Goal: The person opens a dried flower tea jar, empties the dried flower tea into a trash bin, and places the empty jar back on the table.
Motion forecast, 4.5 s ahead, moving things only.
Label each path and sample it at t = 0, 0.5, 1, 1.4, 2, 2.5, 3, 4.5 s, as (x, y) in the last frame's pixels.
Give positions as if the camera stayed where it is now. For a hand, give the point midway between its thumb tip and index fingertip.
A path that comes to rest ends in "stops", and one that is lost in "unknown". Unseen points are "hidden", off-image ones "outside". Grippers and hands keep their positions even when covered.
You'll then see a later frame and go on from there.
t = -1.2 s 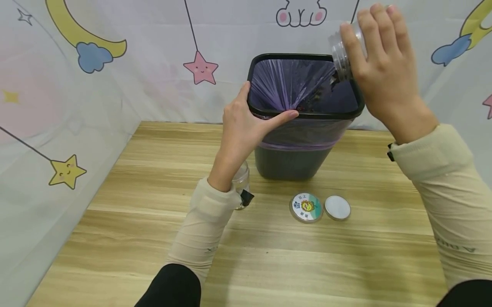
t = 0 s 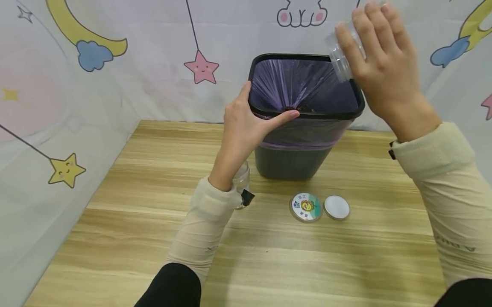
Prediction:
clear plastic wide-mouth jar: (352, 48) (353, 51) (361, 55) (371, 53) (397, 62) (394, 93) (335, 162) (275, 197)
left hand: (266, 98) (266, 97) (266, 97) (266, 96) (265, 96) (258, 93) (251, 99) (216, 128)
right hand: (343, 33) (344, 39) (356, 46) (360, 56) (379, 61) (375, 94) (321, 162) (267, 198)

